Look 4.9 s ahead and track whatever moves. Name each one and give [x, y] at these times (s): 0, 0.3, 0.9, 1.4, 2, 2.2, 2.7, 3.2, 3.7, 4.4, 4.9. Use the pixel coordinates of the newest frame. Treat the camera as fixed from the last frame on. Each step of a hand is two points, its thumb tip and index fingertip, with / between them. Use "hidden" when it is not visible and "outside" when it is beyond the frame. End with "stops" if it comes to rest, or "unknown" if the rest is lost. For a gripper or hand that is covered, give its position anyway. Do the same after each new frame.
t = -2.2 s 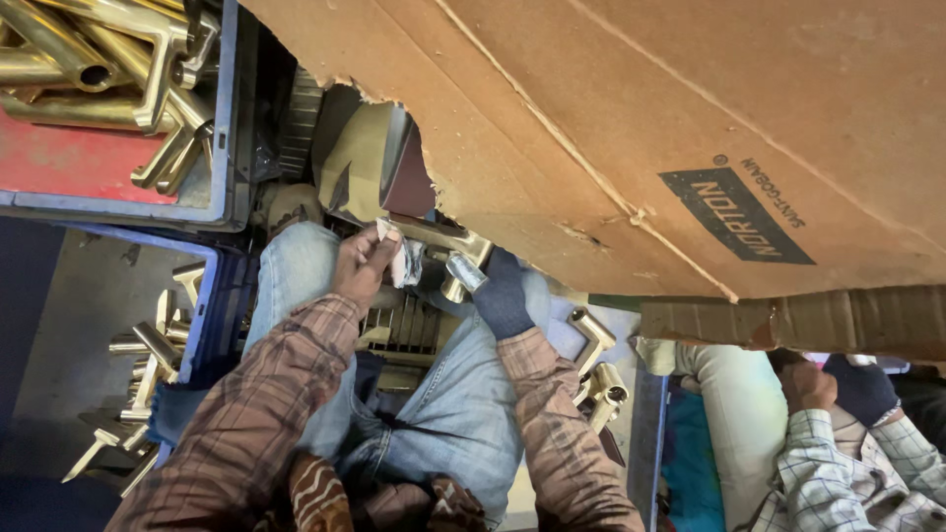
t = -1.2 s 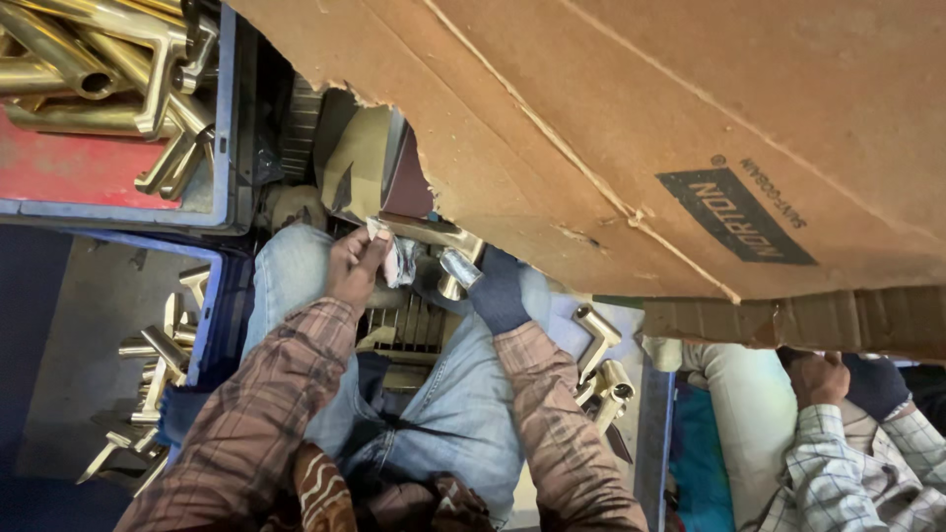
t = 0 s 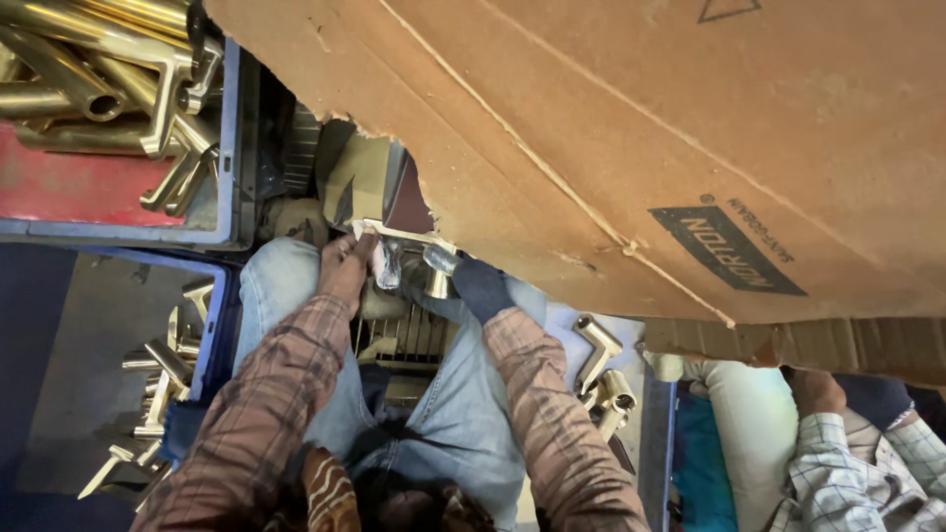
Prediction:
brass faucet body: [420, 241] [432, 235] [421, 236] [409, 232] [408, 236] [414, 253] [453, 373] [436, 410] [416, 505] [463, 346] [443, 269]
small white-grey rag: [381, 257] [380, 255] [373, 257] [368, 250] [365, 255] [364, 269] [383, 358] [395, 367] [458, 447] [391, 328] [400, 280]
left hand: [372, 236]/[381, 246] [369, 240]/[379, 234] [361, 241]/[371, 238] [356, 227]/[366, 234] [355, 228]/[363, 237] [357, 250]/[364, 249] [374, 354]/[398, 325] [397, 351]/[413, 341] [458, 465]/[473, 448] [386, 331]/[403, 303] [406, 287]/[411, 260]
right hand: [436, 264]/[454, 248] [437, 258]/[465, 230] [429, 256]/[451, 233] [420, 248]/[431, 246] [414, 251]/[421, 243] [422, 279]/[439, 252] [441, 416]/[477, 369] [436, 456]/[467, 410] [417, 519]/[423, 470] [463, 362]/[475, 321] [448, 291]/[453, 257]

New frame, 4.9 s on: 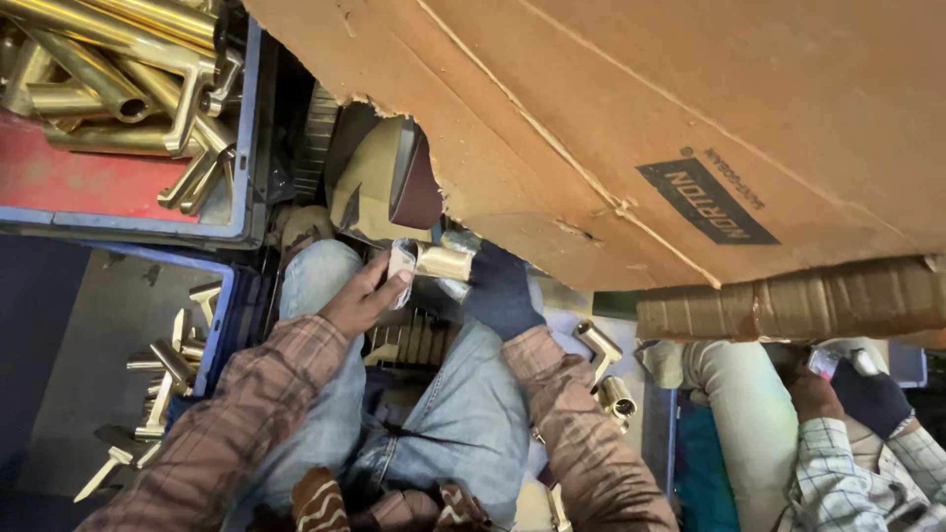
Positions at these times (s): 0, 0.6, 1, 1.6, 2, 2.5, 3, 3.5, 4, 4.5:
brass faucet body: [442, 262] [439, 245] [440, 245] [442, 245] [441, 245] [434, 242] [431, 244] [438, 243] [440, 333] [487, 399]
small white-grey rag: [401, 270] [408, 259] [408, 254] [406, 254] [406, 255] [405, 256] [402, 257] [402, 259] [384, 344] [422, 372]
left hand: [406, 276]/[412, 253] [412, 255]/[420, 251] [411, 250]/[418, 251] [411, 248]/[411, 248] [410, 245]/[416, 248] [406, 243]/[414, 246] [403, 244]/[411, 248] [403, 244]/[412, 254] [386, 346]/[401, 326] [422, 395]/[431, 344]
right hand: [446, 282]/[452, 250] [470, 268]/[465, 237] [472, 264]/[466, 237] [472, 257]/[471, 230] [484, 229]/[494, 203] [484, 220]/[498, 196] [483, 211]/[498, 189] [478, 210]/[494, 188] [414, 390]/[434, 350] [434, 389]/[473, 355]

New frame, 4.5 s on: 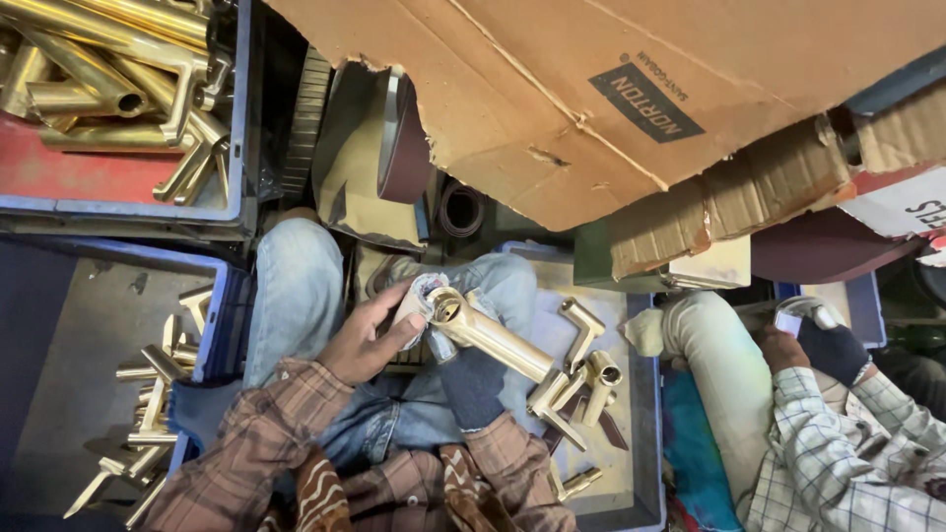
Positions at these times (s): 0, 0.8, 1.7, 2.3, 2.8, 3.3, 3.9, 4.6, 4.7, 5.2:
brass faucet body: [480, 332] [405, 361] [410, 290] [401, 236] [395, 227] [393, 226] [392, 225] [393, 229] [390, 232] [337, 289]
small white-grey rag: [418, 303] [407, 308] [390, 261] [387, 229] [387, 216] [383, 215] [380, 214] [383, 214] [379, 217] [362, 314]
left hand: [419, 319]/[426, 280] [413, 308]/[428, 303] [398, 259]/[406, 249] [397, 228]/[401, 221] [397, 212]/[400, 211] [394, 210]/[397, 212] [390, 212]/[396, 212] [394, 212]/[399, 212] [391, 213]/[394, 209] [362, 335]/[355, 294]
right hand: [430, 331]/[466, 297] [451, 322]/[461, 279] [403, 328]/[402, 294] [390, 277]/[405, 256] [386, 259]/[398, 245] [383, 258]/[395, 245] [381, 257]/[396, 247] [382, 257]/[397, 245] [379, 266]/[395, 247] [363, 328]/[358, 286]

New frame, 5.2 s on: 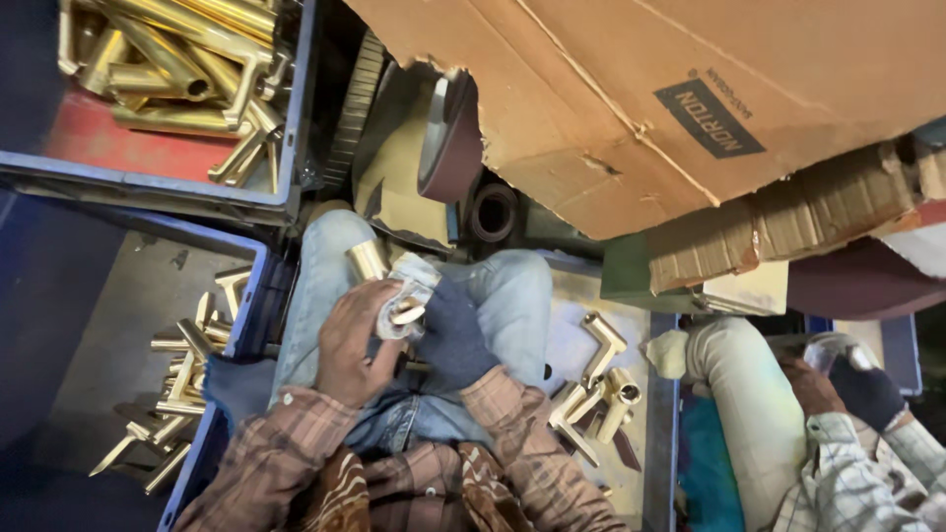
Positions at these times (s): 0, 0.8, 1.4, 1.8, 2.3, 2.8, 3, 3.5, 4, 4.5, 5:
brass faucet body: [381, 281] hidden hidden hidden hidden hidden hidden [171, 373] stops
brass faucet body: [569, 411] [569, 411] [569, 411] [587, 396] [557, 379] [604, 381] [546, 351] [479, 329] [472, 307] [471, 269] [456, 229]
small white-grey rag: [399, 307] [142, 341] [362, 270] [364, 276] [362, 280] [418, 288] [466, 304] [437, 298] [412, 303] [412, 249] [398, 220]
left hand: [397, 328]/[395, 287] [163, 325]/[156, 324] [377, 272]/[364, 268] [378, 280]/[368, 277] [374, 282]/[367, 282] [420, 292]/[416, 288] [465, 316]/[470, 296] [444, 295]/[457, 296] [411, 268]/[433, 287] [412, 240]/[429, 231] [397, 205]/[408, 208]
right hand: [397, 321]/[396, 281] [536, 338]/[545, 317] [590, 394]/[615, 394] [576, 395]/[600, 398] [554, 371]/[579, 377] [686, 395]/[671, 366] [633, 351]/[610, 322] [554, 321]/[527, 305] [494, 334]/[535, 273] [518, 261]/[492, 252] [505, 217]/[478, 218]

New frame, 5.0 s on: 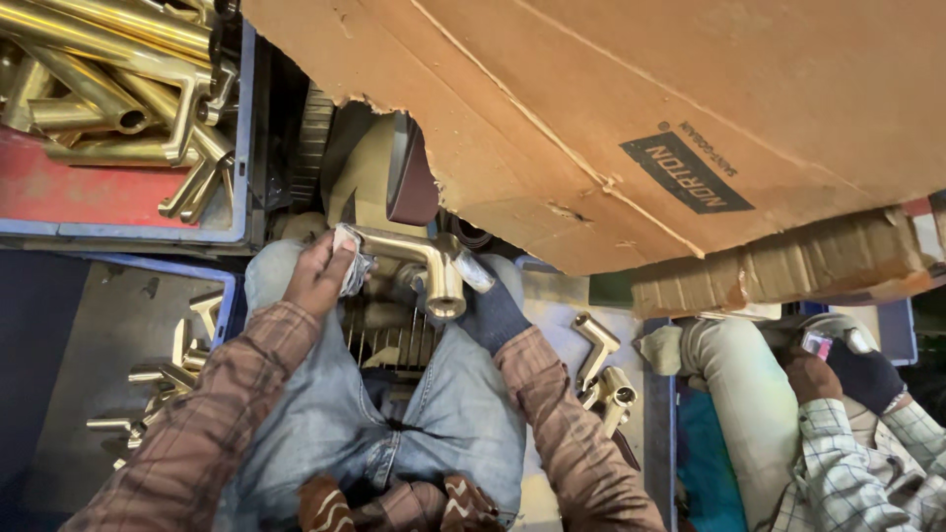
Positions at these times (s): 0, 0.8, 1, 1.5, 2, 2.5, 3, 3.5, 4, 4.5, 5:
brass faucet body: [420, 254] [409, 237] [409, 235] [407, 234] [409, 234] [413, 233] [419, 236] [431, 238] [438, 240] [445, 240] [454, 252]
small white-grey rag: [353, 259] [354, 246] [353, 245] [355, 245] [359, 244] [363, 242] [367, 243] [380, 243] [387, 243] [392, 244] [398, 253]
left hand: [351, 244]/[364, 243] [353, 230]/[365, 233] [352, 229]/[365, 232] [351, 227]/[362, 229] [355, 225]/[367, 228] [358, 222]/[372, 224] [365, 221]/[376, 225] [376, 223]/[388, 228] [384, 223]/[394, 226] [391, 226]/[401, 227] [401, 235]/[410, 235]
right hand: [464, 251]/[437, 251] [455, 229]/[431, 230] [454, 228]/[434, 227] [452, 227]/[434, 223] [449, 224]/[431, 224] [454, 222]/[436, 219] [461, 228]/[442, 227] [480, 240]/[459, 229] [504, 239]/[463, 233] [487, 242]/[466, 240] [489, 243]/[467, 247]

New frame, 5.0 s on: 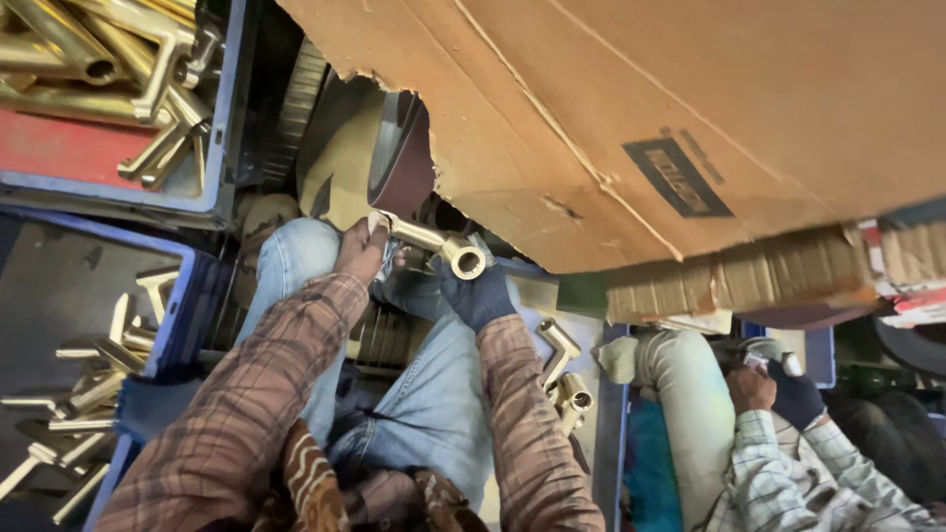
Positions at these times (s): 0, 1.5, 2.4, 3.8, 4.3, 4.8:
brass faucet body: [440, 244] [440, 291] [435, 240] [422, 234] [432, 266] [400, 244]
small white-grey rag: [383, 241] [378, 283] [387, 248] [373, 240] [374, 271] [341, 258]
left hand: [388, 223]/[396, 223] [375, 275]/[392, 259] [386, 229]/[393, 237] [369, 224]/[377, 228] [374, 256]/[385, 248] [342, 251]/[351, 233]
right hand: [476, 237]/[453, 240] [457, 314]/[468, 278] [448, 252]/[464, 240] [433, 249]/[454, 229] [432, 287]/[474, 257] [405, 264]/[433, 227]

